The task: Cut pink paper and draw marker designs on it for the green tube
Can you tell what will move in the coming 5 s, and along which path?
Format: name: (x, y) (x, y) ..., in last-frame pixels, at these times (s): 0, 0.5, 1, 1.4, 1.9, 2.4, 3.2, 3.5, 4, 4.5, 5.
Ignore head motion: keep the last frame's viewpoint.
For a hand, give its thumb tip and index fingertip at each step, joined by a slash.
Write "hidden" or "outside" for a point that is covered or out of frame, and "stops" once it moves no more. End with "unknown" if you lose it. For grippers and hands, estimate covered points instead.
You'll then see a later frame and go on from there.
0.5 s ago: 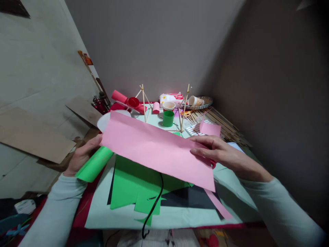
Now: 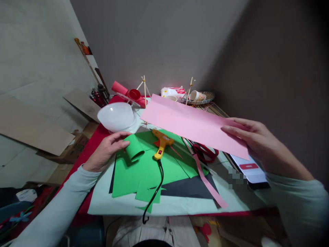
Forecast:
green paper tube: (134, 148) (141, 123) hidden hidden hidden hidden hidden (138, 147) stops
large pink paper sheet: (194, 126) (197, 124) (182, 134) (159, 148) (156, 148) (153, 133) (106, 142) (97, 140) (97, 142) (107, 151) (87, 143)
left hand: (133, 142)/(132, 135) (135, 127)/(135, 127) (121, 119)/(125, 116) (125, 135)/(124, 129) (121, 139)/(118, 136) (97, 128)/(117, 120) (115, 146)/(112, 133) (105, 145)/(102, 133) (108, 144)/(103, 132) (112, 145)/(113, 136) unknown
right hand: (218, 128)/(219, 125) (222, 132)/(220, 126) (208, 134)/(206, 134) (191, 141)/(189, 142) (186, 147)/(182, 146) (185, 139)/(183, 138) (172, 137)/(166, 137) (170, 129)/(166, 128) (148, 150)/(137, 141) (143, 141)/(134, 128) (128, 149)/(126, 150)

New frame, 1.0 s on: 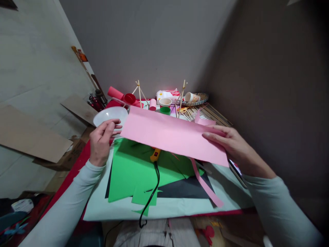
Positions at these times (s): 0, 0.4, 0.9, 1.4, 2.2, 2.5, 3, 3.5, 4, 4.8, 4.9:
large pink paper sheet: (174, 135) (153, 150) (150, 150) (146, 136) (102, 146) (92, 145) (94, 147) (106, 154) (93, 145) (90, 149) (90, 150)
left hand: (116, 123)/(120, 120) (120, 139)/(119, 133) (116, 143)/(113, 140) (91, 133)/(112, 124) (110, 150)/(108, 137) (101, 149)/(97, 138) (104, 148)/(99, 137) (108, 149)/(109, 140) unknown
right hand: (200, 135)/(199, 134) (185, 142)/(183, 143) (180, 148)/(177, 148) (178, 141)/(177, 139) (166, 139)/(161, 139) (165, 131)/(161, 130) (145, 153)/(133, 145) (139, 144)/(129, 132) (122, 152)/(120, 154) (116, 149)/(129, 156) (115, 152)/(125, 155)

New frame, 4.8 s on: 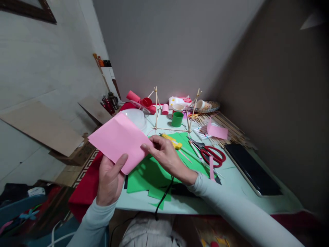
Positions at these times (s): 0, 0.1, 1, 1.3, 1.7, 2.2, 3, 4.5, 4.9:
green paper tube: hidden hidden (150, 152) (152, 147) (140, 146) (143, 147) (138, 148) (148, 160) (153, 158)
large pink paper sheet: (121, 142) (121, 143) (117, 147) (118, 149) (140, 170) (144, 171) (141, 170) (149, 154) (153, 152)
left hand: (129, 151)/(118, 139) (127, 149)/(117, 139) (117, 147)/(116, 143) (118, 148)/(117, 144) (139, 156)/(133, 137) (129, 146)/(134, 142) (133, 147)/(131, 140) (136, 154)/(140, 151) (142, 155)/(150, 153)
right hand: (142, 145)/(151, 152) (141, 147)/(147, 151) (153, 157)/(147, 147) (154, 152)/(148, 144) (133, 156)/(132, 137) (140, 157)/(134, 135) (148, 146)/(148, 138) (157, 150)/(145, 146) (159, 147)/(149, 146)

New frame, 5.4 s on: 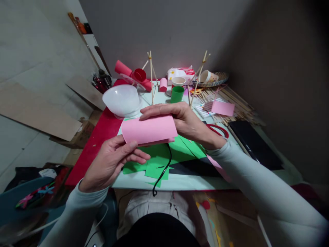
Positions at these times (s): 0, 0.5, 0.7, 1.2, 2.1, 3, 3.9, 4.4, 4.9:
green paper tube: (143, 127) (142, 117) (130, 113) (138, 108) (139, 122) (119, 129) (118, 113) (122, 116) (138, 104)
large pink paper sheet: (150, 130) (137, 115) (137, 113) (135, 110) (145, 104) (141, 114) (142, 121) (142, 123) (203, 84)
left hand: (145, 142)/(144, 141) (120, 136)/(124, 133) (117, 136)/(112, 137) (134, 134)/(132, 139) (133, 119)/(131, 129) (111, 122)/(111, 125) (110, 113)/(108, 115) (116, 117)/(113, 116) (131, 104)/(129, 103)
right hand: (156, 120)/(141, 120) (162, 106)/(156, 94) (150, 125)/(147, 106) (151, 123)/(156, 124) (168, 87)/(167, 98) (163, 101)/(160, 100) (148, 107)/(149, 102) (144, 106)/(144, 101) (225, 77)/(220, 81)

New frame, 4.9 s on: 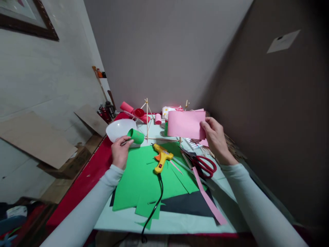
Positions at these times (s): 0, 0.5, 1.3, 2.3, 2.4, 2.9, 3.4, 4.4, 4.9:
green paper tube: (136, 136) (143, 135) (147, 138) stops
large pink paper sheet: (186, 125) (180, 133) (169, 157) (158, 143) (158, 143) (156, 142) (153, 139) (153, 146) (147, 142)
left hand: (130, 136)/(128, 135) (142, 134)/(139, 131) (159, 156)/(158, 147) (155, 153)/(149, 135) (156, 153)/(148, 134) (159, 156)/(156, 145) (162, 160)/(160, 149) (145, 148)/(144, 148) (144, 145)/(141, 135)
right hand: (201, 121)/(198, 123) (194, 130)/(192, 131) (178, 143)/(185, 132) (165, 159)/(166, 143) (165, 158)/(166, 143) (166, 155)/(168, 141) (168, 152)/(170, 141) (172, 149)/(172, 139) (166, 134)/(166, 128)

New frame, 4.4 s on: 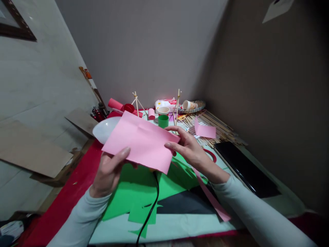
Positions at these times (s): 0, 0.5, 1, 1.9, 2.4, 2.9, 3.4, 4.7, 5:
large pink paper sheet: (141, 141) (134, 138) (128, 136) (140, 169) (138, 185) (129, 170) (129, 161) (127, 163) (129, 170)
red-handled scissors: (209, 156) (209, 156) (209, 156) (209, 156) (209, 156) (209, 156) (199, 156) (179, 134) (162, 140)
long pink paper strip: (209, 196) (209, 196) (209, 196) (209, 196) (209, 196) (209, 196) (209, 196) (173, 135) (161, 137)
left hand: (130, 145)/(130, 145) (130, 141)/(129, 130) (129, 143)/(125, 148) (141, 162)/(138, 164) unknown
right hand: (163, 143)/(163, 131) (154, 126)/(154, 119) (153, 120)/(157, 131) (151, 141)/(159, 152) (145, 143)/(148, 146) (189, 139)/(190, 139) (199, 156)/(196, 157) (168, 147)/(170, 138) (150, 150)/(158, 136)

